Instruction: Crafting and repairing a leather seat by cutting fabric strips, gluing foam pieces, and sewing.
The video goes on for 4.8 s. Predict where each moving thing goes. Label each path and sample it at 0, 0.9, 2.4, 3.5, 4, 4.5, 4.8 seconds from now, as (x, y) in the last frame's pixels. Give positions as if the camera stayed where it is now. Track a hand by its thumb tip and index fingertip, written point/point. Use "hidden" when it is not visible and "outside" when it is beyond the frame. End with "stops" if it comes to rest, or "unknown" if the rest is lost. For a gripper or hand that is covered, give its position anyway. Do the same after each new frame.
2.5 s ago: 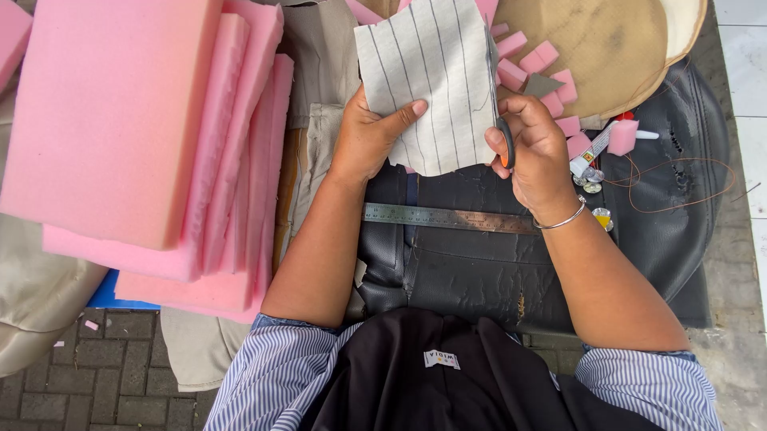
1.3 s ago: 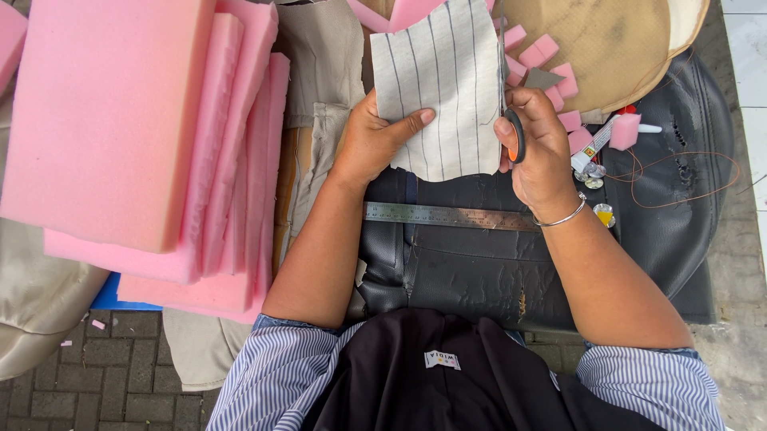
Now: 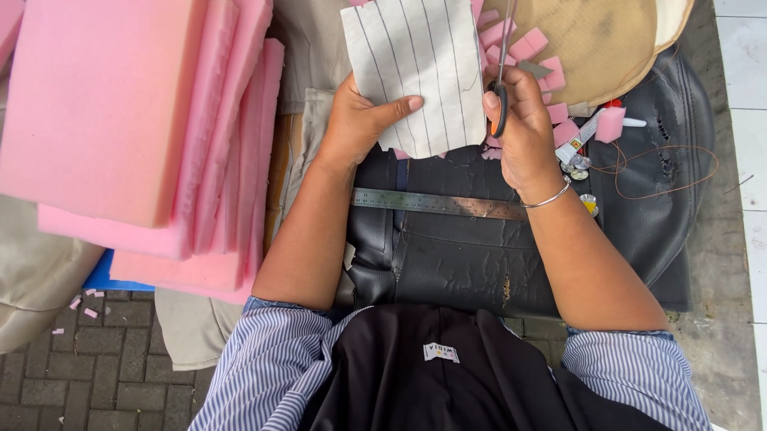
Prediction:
light grey fabric piece with drawn lines: (417, 69) (402, 62) (390, 42) (397, 72) (391, 54) (395, 58) (396, 58)
scissors with black and orange handles: (500, 79) (457, 140) (440, 151) (436, 151) (445, 139) stops
left hand: (420, 103)/(407, 69) (407, 86)/(378, 48) (392, 83)/(375, 57) (394, 94)/(376, 52) (383, 67)/(358, 30) stops
right hand: (488, 96)/(491, 72) (451, 150)/(455, 132) (440, 167)/(437, 156) (438, 163)/(433, 163) (448, 159)/(437, 150) stops

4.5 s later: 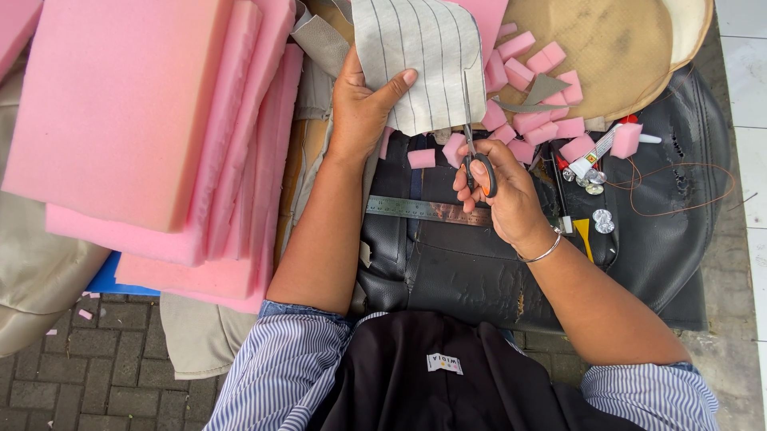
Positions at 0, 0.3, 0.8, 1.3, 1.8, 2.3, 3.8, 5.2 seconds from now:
light grey fabric piece with drawn lines: (422, 62) (423, 62) (421, 63) (426, 65) (439, 73) (437, 75) (423, 81) (456, 70)
scissors with black and orange handles: (472, 144) (473, 144) (473, 145) (476, 143) (484, 138) (483, 142) (471, 145) (496, 130)
left hand: (412, 73)/(389, 34) (413, 74)/(390, 34) (412, 73)/(387, 33) (417, 78)/(394, 38) (428, 87)/(406, 40) (427, 87)/(404, 40) (417, 88)/(410, 69) (438, 94)/(436, 69)
right hand: (474, 164)/(460, 153) (476, 162)/(462, 152) (473, 168)/(468, 156) (477, 162)/(468, 153) (484, 159)/(475, 146) (484, 163)/(471, 151) (466, 162)/(462, 154) (493, 147)/(482, 138)

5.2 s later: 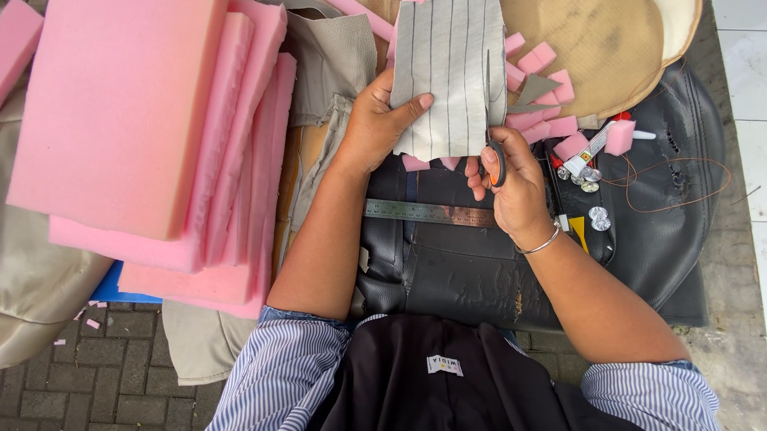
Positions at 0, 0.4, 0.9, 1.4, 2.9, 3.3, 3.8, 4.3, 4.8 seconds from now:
light grey fabric piece with drawn lines: (447, 74) (445, 73) (452, 87) (455, 90) (443, 104) (451, 112) (452, 117) (457, 127) (457, 136)
scissors with black and orange handles: (489, 132) (487, 132) (492, 132) (494, 134) (488, 132) (496, 133) (495, 132) (505, 130) (510, 125)
left hand: (430, 98)/(427, 73) (427, 95)/(424, 69) (435, 112)/(436, 93) (437, 113)/(437, 94) (437, 108)/(426, 84) (447, 121)/(440, 96) (447, 124)/(440, 105) (461, 138)/(451, 109) (459, 147)/(455, 116)
right hand: (486, 149)/(475, 140) (480, 155)/(478, 142) (489, 150)/(483, 140) (491, 154)/(483, 141) (482, 158)/(479, 144) (492, 155)/(484, 137) (490, 158)/(488, 139) (495, 150)/(491, 138) (505, 142)/(499, 133)

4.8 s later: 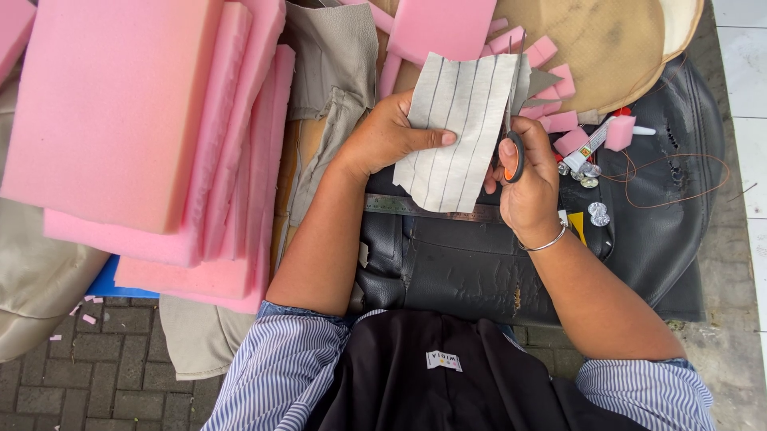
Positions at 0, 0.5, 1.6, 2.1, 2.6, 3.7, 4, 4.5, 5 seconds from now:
light grey fabric piece with drawn lines: (458, 131) (458, 138) (383, 57) (401, 66) (398, 66) (413, 73) (427, 81) (429, 82) (433, 83)
scissors with black and orange handles: (511, 120) (518, 118) (468, 143) (469, 140) (469, 141) (473, 141) (482, 139) stops
left hand: (459, 141)/(455, 110) (458, 148)/(456, 118) (387, 62)/(352, 39) (404, 71)/(370, 41) (401, 69)/(368, 40) (423, 90)/(387, 44) (437, 102)/(406, 47) (439, 104)/(407, 46) (444, 106)/(413, 46)
right hand: (505, 137)/(500, 128) (513, 136)/(509, 129) (473, 166)/(459, 150) (474, 163)/(462, 149) (472, 163)/(463, 150) (472, 163)/(467, 149) (480, 158)/(471, 146) stops

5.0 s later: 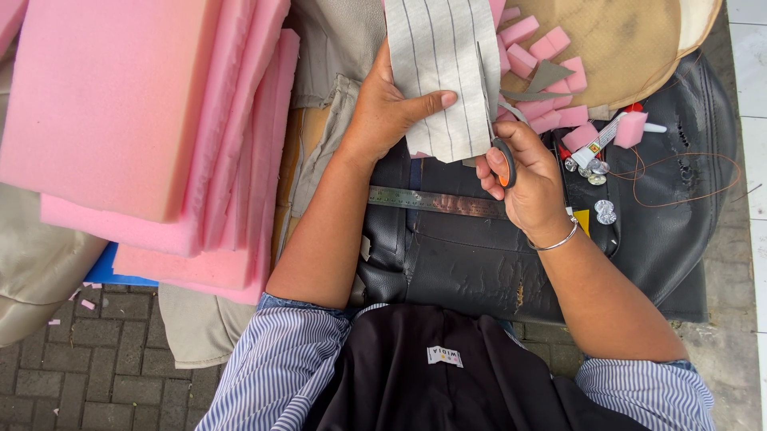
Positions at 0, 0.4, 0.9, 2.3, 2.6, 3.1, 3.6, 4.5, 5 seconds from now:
light grey fabric piece with drawn lines: (442, 72) (450, 76) (453, 77) (469, 99) (474, 103) (476, 115) (479, 122) (479, 133) (476, 141)
scissors with black and orange handles: (494, 129) (495, 129) (496, 125) (508, 121) (511, 116) (517, 115) (523, 112) (530, 110) (532, 108)
left hand: (453, 96)/(423, 32) (458, 105)/(434, 40) (461, 106)/(439, 38) (473, 134)/(466, 66) (476, 141)/(473, 65) (478, 149)/(477, 68) (478, 159)/(483, 81) (474, 172)/(487, 98) (470, 180)/(486, 110)
right hand: (492, 152)/(484, 135) (493, 147)/(486, 135) (495, 147)/(489, 131) (502, 143)/(497, 128) (507, 138)/(500, 125) (512, 136)/(505, 120) (516, 127)/(511, 117) (524, 126)/(521, 119) (524, 124)/(521, 113)

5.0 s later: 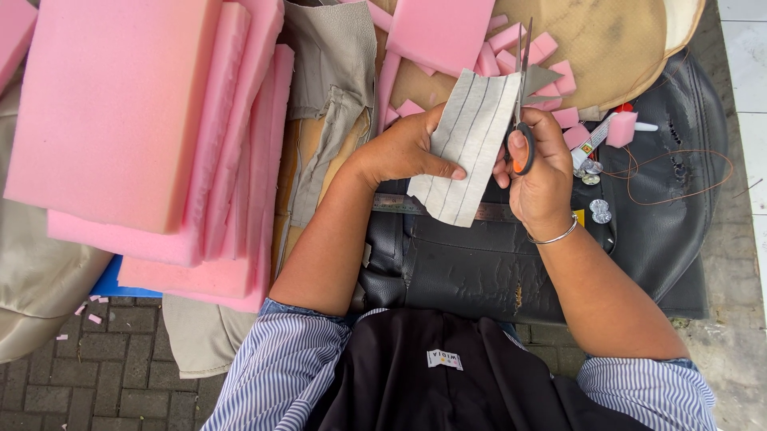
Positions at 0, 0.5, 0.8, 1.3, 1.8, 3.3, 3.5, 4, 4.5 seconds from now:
light grey fabric piece with drawn lines: (467, 146) (384, 57) (392, 64) (394, 66) (390, 67) (410, 73) (413, 74) (408, 72) (415, 76)
scissors with black and orange handles: (520, 113) (476, 137) (466, 141) stops
left hand: (463, 184)/(476, 116) (397, 66)/(358, 35) (412, 73)/(372, 33) (413, 76)/(375, 34) (411, 77)/(371, 31) (430, 92)/(394, 33) (433, 93)/(396, 34) (431, 93)/(395, 33) (438, 95)/(402, 36)
right hand: (513, 128)/(510, 118) (477, 157)/(467, 140) (472, 158)/(459, 150) stops

